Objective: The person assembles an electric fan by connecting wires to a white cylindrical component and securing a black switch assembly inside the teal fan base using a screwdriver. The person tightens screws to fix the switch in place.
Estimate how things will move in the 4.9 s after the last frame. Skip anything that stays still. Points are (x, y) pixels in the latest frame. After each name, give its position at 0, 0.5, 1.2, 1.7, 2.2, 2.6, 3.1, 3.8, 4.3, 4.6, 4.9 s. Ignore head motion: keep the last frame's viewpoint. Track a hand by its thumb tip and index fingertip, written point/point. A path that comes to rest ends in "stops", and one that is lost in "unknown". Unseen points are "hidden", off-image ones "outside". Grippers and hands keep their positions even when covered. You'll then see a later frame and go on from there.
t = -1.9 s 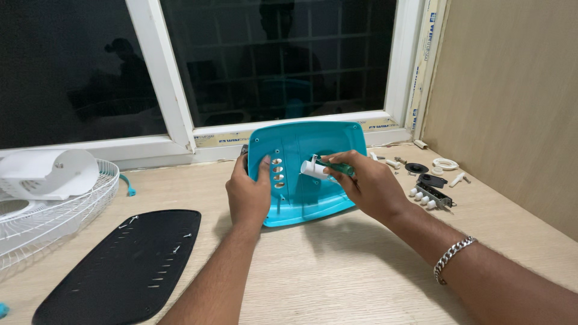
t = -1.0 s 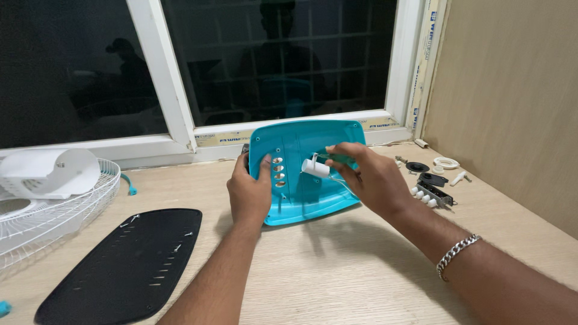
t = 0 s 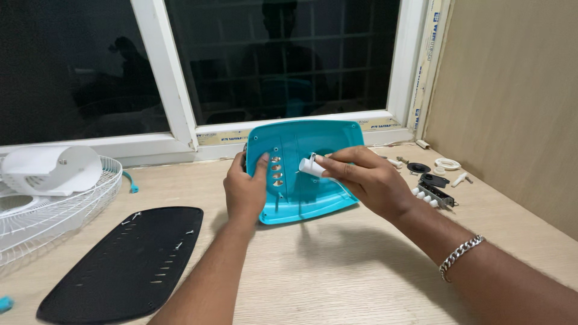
right hand: (327, 179)/(313, 160) (326, 178)/(313, 155) (320, 175)/(307, 160) (324, 174)/(310, 161) (323, 177)/(308, 161) (322, 179)/(308, 169) (323, 179)/(304, 164) (324, 175)/(309, 167) (322, 171)/(314, 164) (325, 166)/(321, 157) (335, 160)/(335, 149)

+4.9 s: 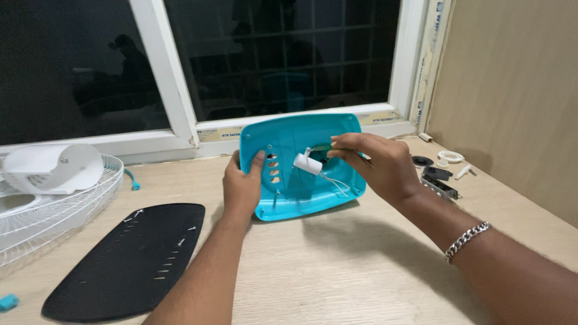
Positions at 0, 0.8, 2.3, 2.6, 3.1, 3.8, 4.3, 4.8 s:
green screwdriver: (327, 147) (377, 174) (383, 188) stops
left hand: (264, 150)/(256, 154) (265, 150)/(259, 150) (173, 247)/(172, 240) (177, 238)/(182, 229) (188, 233)/(190, 228) (230, 188)/(232, 193) (330, 193)/(334, 183) (203, 153)/(193, 156)
right hand: (337, 153)/(336, 142) (375, 179)/(374, 173) (365, 154)/(372, 160) (365, 158)/(372, 165) (367, 160)/(373, 168) (362, 132)/(354, 150) (327, 180)/(321, 187) (324, 178)/(331, 193)

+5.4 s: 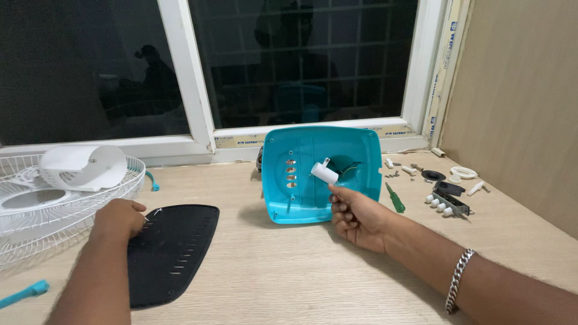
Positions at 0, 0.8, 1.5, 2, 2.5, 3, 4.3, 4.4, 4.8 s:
black switch assembly with white buttons: (448, 203) (448, 203) (448, 203) (448, 203) (448, 203) (450, 200) (311, 172) (312, 176) (314, 166)
left hand: (135, 224)/(144, 211) (320, 197)/(320, 186) (332, 213)/(329, 210) (321, 182)/(323, 174) (350, 190)/(351, 178) (361, 199)/(360, 202) (305, 166)/(310, 170) (307, 167)/(311, 172) (319, 174)/(287, 176)
right hand: (331, 185)/(338, 200) (350, 175)/(314, 198) (348, 176)/(321, 200) (353, 152)/(371, 170) (418, 150)/(423, 164) (436, 189)/(457, 195) (320, 169)/(316, 176) (322, 171)/(318, 176) (327, 160)/(320, 172)

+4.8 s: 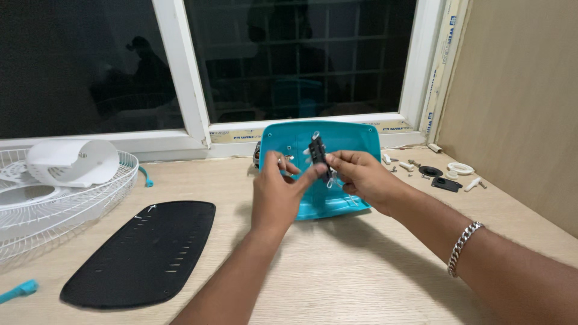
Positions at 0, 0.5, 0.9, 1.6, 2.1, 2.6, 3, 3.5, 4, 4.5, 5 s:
black switch assembly with white buttons: (320, 160) (305, 163) (304, 168) (300, 170) (298, 167) stops
left hand: (320, 169)/(287, 171) (278, 164)/(257, 165) (302, 175)/(272, 165) (296, 174)/(266, 168) (227, 165)/(228, 176) (211, 211)/(204, 213) (251, 153)/(251, 161) (329, 183)/(334, 177) (310, 166)/(307, 159) (312, 169)/(305, 162) (297, 165)/(285, 157)
right hand: (328, 156)/(320, 168) (313, 163)/(310, 172) (312, 171)/(308, 175) (334, 165)/(333, 177) (338, 170)/(335, 169) (326, 178)/(325, 178) (360, 162)/(330, 170) (358, 153)/(316, 165) (319, 156)/(312, 153) (323, 160)/(317, 154) (327, 164)/(318, 163)

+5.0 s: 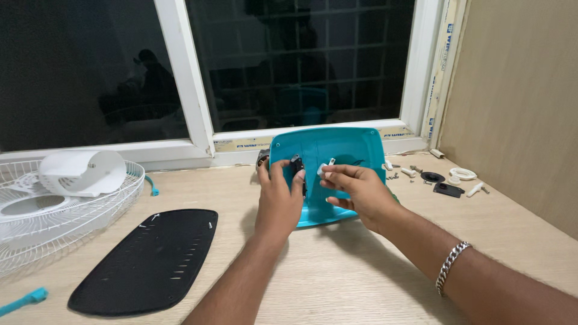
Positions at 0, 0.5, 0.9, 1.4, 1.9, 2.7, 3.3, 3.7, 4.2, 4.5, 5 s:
black switch assembly with white buttons: (298, 175) (301, 177) (300, 181) (300, 182) (301, 184) stops
right hand: (330, 172)/(321, 172) (322, 181)/(317, 175) (309, 202)/(310, 191) (309, 198)/(306, 191) (316, 184)/(310, 177) (301, 161)/(299, 165) (298, 162)/(296, 161) (300, 170)/(297, 161) (301, 168)/(307, 166) (299, 169)/(302, 164) (297, 172)/(302, 162)

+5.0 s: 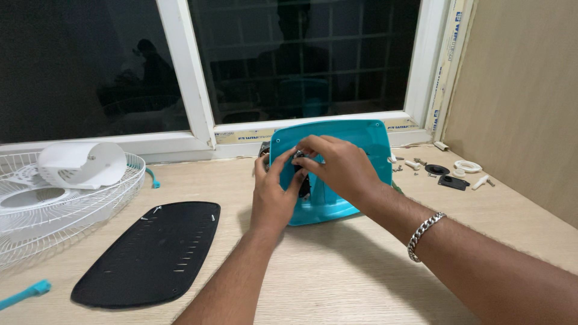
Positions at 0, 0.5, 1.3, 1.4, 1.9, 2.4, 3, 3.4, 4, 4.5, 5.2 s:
teal fan base: (330, 172) (329, 172) (329, 172) (329, 172) (329, 171) (333, 167) (331, 159) (330, 160) (328, 163) stops
green screwdriver: (397, 190) (397, 190) (397, 190) (397, 190) (397, 190) (397, 190) (397, 190) (397, 190) (397, 190) (403, 177) (348, 130)
black switch assembly with white buttons: (303, 177) (302, 176) (301, 177) (301, 177) (303, 175) (305, 174) (303, 164) stops
small silver screw: (299, 154) (299, 152) (295, 153) (297, 152) (298, 150) (301, 147) stops
left hand: (305, 172)/(294, 148) (303, 172)/(293, 148) (305, 172)/(293, 149) (305, 172)/(293, 149) (306, 169)/(292, 147) (308, 166)/(294, 146) (306, 159)/(293, 140) (308, 161)/(293, 142) stops
right hand: (298, 162)/(303, 152) (296, 159)/(305, 150) (297, 157)/(304, 154) (295, 159)/(306, 153) (296, 156)/(305, 148) (300, 154)/(303, 147) (300, 148)/(302, 139) (299, 148)/(310, 143) (400, 136)/(401, 148) (399, 176)/(409, 179) (336, 137)/(345, 128)

